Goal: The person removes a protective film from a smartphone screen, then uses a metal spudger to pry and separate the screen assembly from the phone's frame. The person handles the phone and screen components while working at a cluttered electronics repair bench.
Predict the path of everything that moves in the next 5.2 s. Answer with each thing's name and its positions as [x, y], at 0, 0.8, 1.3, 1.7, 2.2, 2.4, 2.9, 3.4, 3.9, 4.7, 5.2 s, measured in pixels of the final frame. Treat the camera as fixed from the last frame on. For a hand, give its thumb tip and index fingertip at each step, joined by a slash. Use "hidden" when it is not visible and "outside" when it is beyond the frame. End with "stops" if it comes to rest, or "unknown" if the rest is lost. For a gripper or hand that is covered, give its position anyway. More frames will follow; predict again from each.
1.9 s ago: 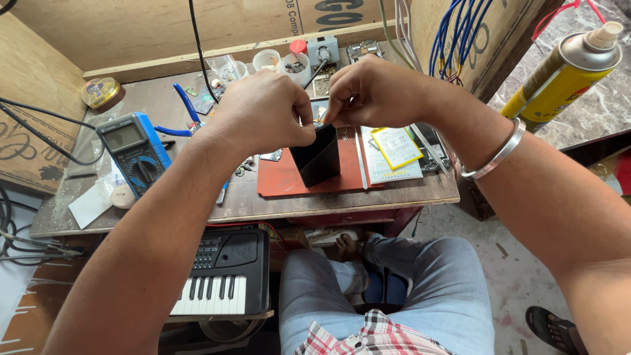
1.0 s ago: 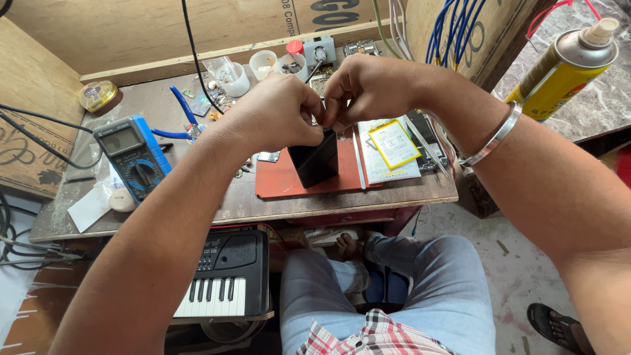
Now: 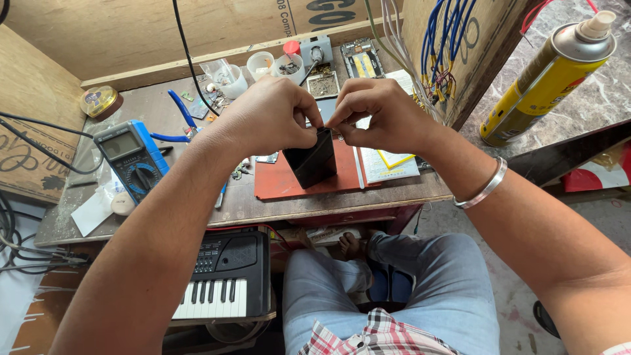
phone frame with grey and black inner plate: [310, 156] [311, 158] [309, 159] [307, 158] [305, 158] [306, 159] [314, 158] [312, 161] stops
small thin metal pry blade: [324, 127] hidden hidden hidden hidden [321, 131] [325, 129] [324, 130] [321, 140] [322, 150] hidden
left hand: [306, 138]/[313, 127] [306, 137]/[315, 128] [305, 137]/[312, 130] [309, 141]/[311, 128] [305, 139]/[310, 122] [306, 140]/[317, 120] [311, 142]/[329, 122] [309, 147]/[330, 127] [303, 156]/[323, 136] [309, 168]/[322, 145] [300, 153]/[316, 139]
right hand: [341, 130]/[330, 125] [340, 137]/[331, 131] [339, 140]/[335, 133] [337, 133]/[330, 130] [333, 131]/[327, 127] [337, 139]/[332, 130] [340, 144]/[338, 133] [343, 146]/[339, 137] [339, 150]/[335, 143] [332, 161]/[331, 154] [325, 157]/[326, 150]

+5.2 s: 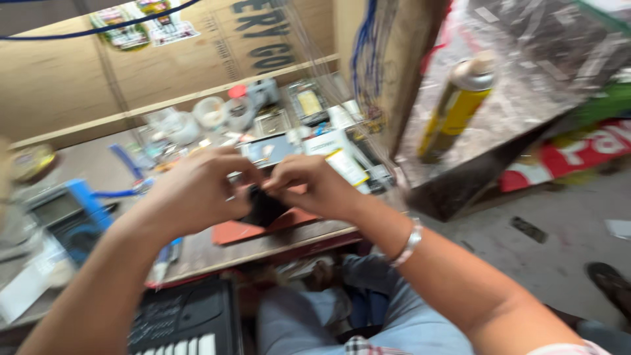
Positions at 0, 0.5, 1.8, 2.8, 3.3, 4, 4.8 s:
black phone screen panel with silver back and orange flex cable: [263, 208] [265, 211] [241, 208] [230, 221] [231, 220] [237, 216] [252, 210]
phone frame with grey and black inner plate: [261, 205] [264, 207] [240, 204] [229, 218] [230, 217] [235, 214] [249, 205]
left hand: [244, 197]/[260, 180] [248, 205]/[257, 191] [224, 201]/[238, 182] [226, 221]/[232, 197] [222, 220]/[235, 197] [237, 201]/[244, 170] [245, 182]/[246, 163]
right hand: [272, 196]/[273, 189] [285, 202]/[283, 196] [297, 202]/[290, 195] [259, 204]/[247, 193] [261, 202]/[247, 194] [248, 191]/[234, 178] [276, 181]/[274, 176]

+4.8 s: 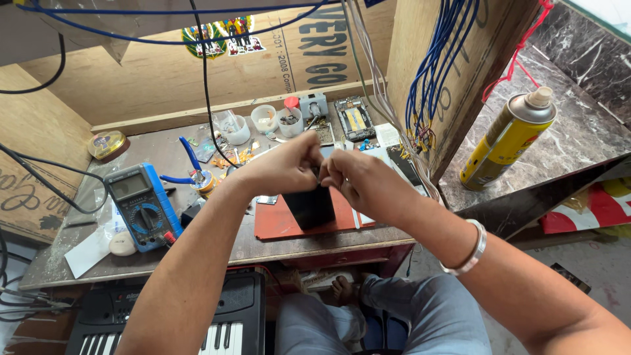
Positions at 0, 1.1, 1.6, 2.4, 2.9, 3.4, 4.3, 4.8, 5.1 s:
black phone screen panel with silver back and orange flex cable: [311, 206] [290, 215] [285, 220] [302, 212] [295, 197] [292, 196] [302, 194] [305, 193] [301, 186]
phone frame with grey and black inner plate: [309, 201] [289, 197] [279, 203] [294, 202] [290, 195] [289, 196] [299, 193] [303, 191] [299, 184]
small thin metal pry blade: hidden [359, 193] [332, 202] hidden hidden hidden [334, 201] stops
left hand: [308, 180]/[311, 163] [266, 184]/[257, 173] [252, 201]/[232, 201] [291, 185]/[280, 171] [288, 190]/[296, 162] [307, 215]/[303, 175] [317, 214]/[301, 170] [315, 207]/[306, 173] [307, 199]/[304, 169]
right hand: [338, 181]/[338, 176] [360, 193]/[367, 191] [345, 209]/[340, 203] [288, 233]/[298, 178] [294, 224]/[291, 174] [295, 215]/[294, 184] [306, 214]/[306, 186] [312, 214]/[312, 197] [307, 206]/[308, 191]

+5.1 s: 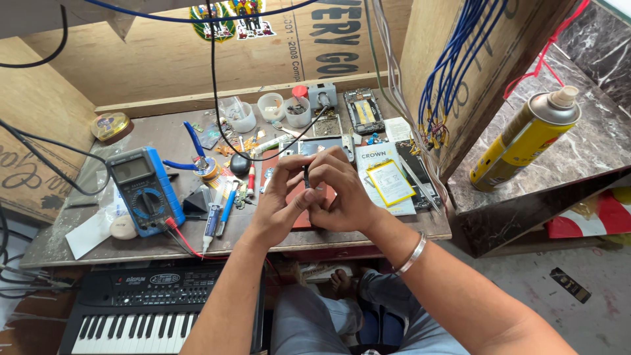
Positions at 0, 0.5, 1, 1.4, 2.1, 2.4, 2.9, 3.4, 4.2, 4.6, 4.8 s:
black phone screen panel with silver back and orange flex cable: [308, 179] [296, 184] [300, 183] [310, 206] [348, 198] [352, 206] [390, 201] [388, 184] [380, 212] [390, 233] [393, 224]
phone frame with grey and black inner plate: [306, 177] [302, 179] [305, 180] [305, 194] [281, 205] [271, 214] [276, 214] [299, 211] [305, 213] stops
left hand: [314, 194]/[311, 161] [302, 192]/[297, 161] [306, 191]/[301, 160] [300, 187]/[297, 159] [274, 231]/[249, 182] [268, 235]/[232, 196] [264, 238]/[229, 188] [292, 233]/[263, 184] [303, 248]/[288, 207] [298, 240]/[281, 219] [294, 232]/[279, 215]
right hand: [314, 201]/[316, 186] [307, 202]/[308, 189] [307, 205]/[318, 191] [316, 198]/[338, 194] [344, 204]/[361, 164] [353, 227]/[361, 185] [402, 220]/[416, 193] [390, 206]/[416, 188] [379, 235]/[414, 211] [394, 243]/[433, 220] [407, 224]/[435, 188]

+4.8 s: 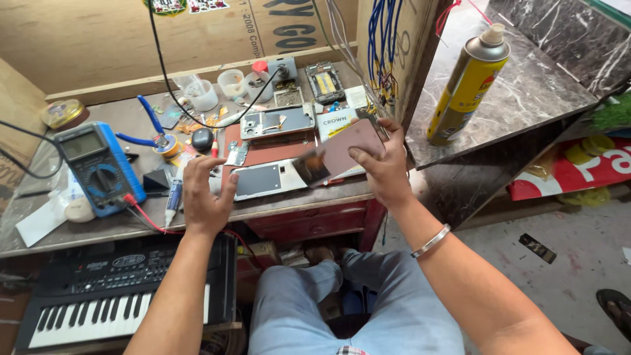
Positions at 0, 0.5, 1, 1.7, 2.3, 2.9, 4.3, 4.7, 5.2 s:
black phone screen panel with silver back and orange flex cable: [339, 153] [291, 164] [287, 169] [290, 174] [290, 175] [290, 175] [304, 165] [302, 168] [315, 164]
left hand: [242, 167]/[226, 151] [285, 188]/[261, 164] [275, 192]/[274, 171] [282, 188]/[261, 169] [284, 192]/[262, 168] [286, 191]/[262, 166] [200, 176]/[181, 159] [203, 175]/[190, 159] [194, 164]/[192, 158]
right hand: [351, 148]/[375, 115] [290, 139]/[309, 115] [284, 150]/[296, 121] [288, 168]/[295, 124] [288, 170]/[295, 125] [288, 172]/[295, 128] [303, 151]/[312, 117] [301, 156]/[309, 120] [316, 149]/[321, 116]

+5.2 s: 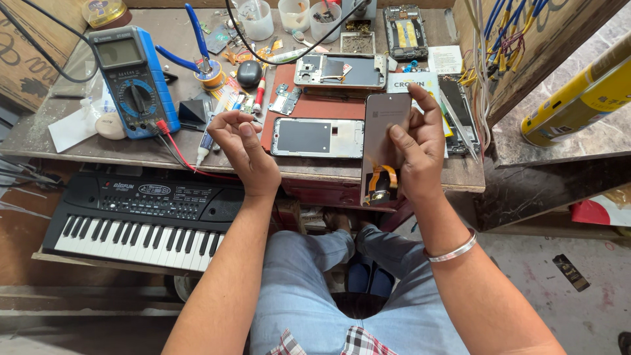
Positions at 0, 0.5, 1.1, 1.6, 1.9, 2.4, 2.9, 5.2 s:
black phone screen panel with silver back and orange flex cable: [385, 149] [369, 156] [366, 163] [271, 202] [236, 211] [240, 218] [326, 327] hidden
left hand: [242, 120]/[239, 109] [315, 163]/[309, 143] [349, 212]/[355, 212] [295, 243]/[310, 255] [253, 241]/[276, 263] [259, 233]/[280, 269] [294, 303]/[308, 306] outside/[229, 354]
right hand: [393, 130]/[412, 88] [382, 136]/[402, 100] [407, 128]/[405, 109] [379, 138]/[374, 137] stops

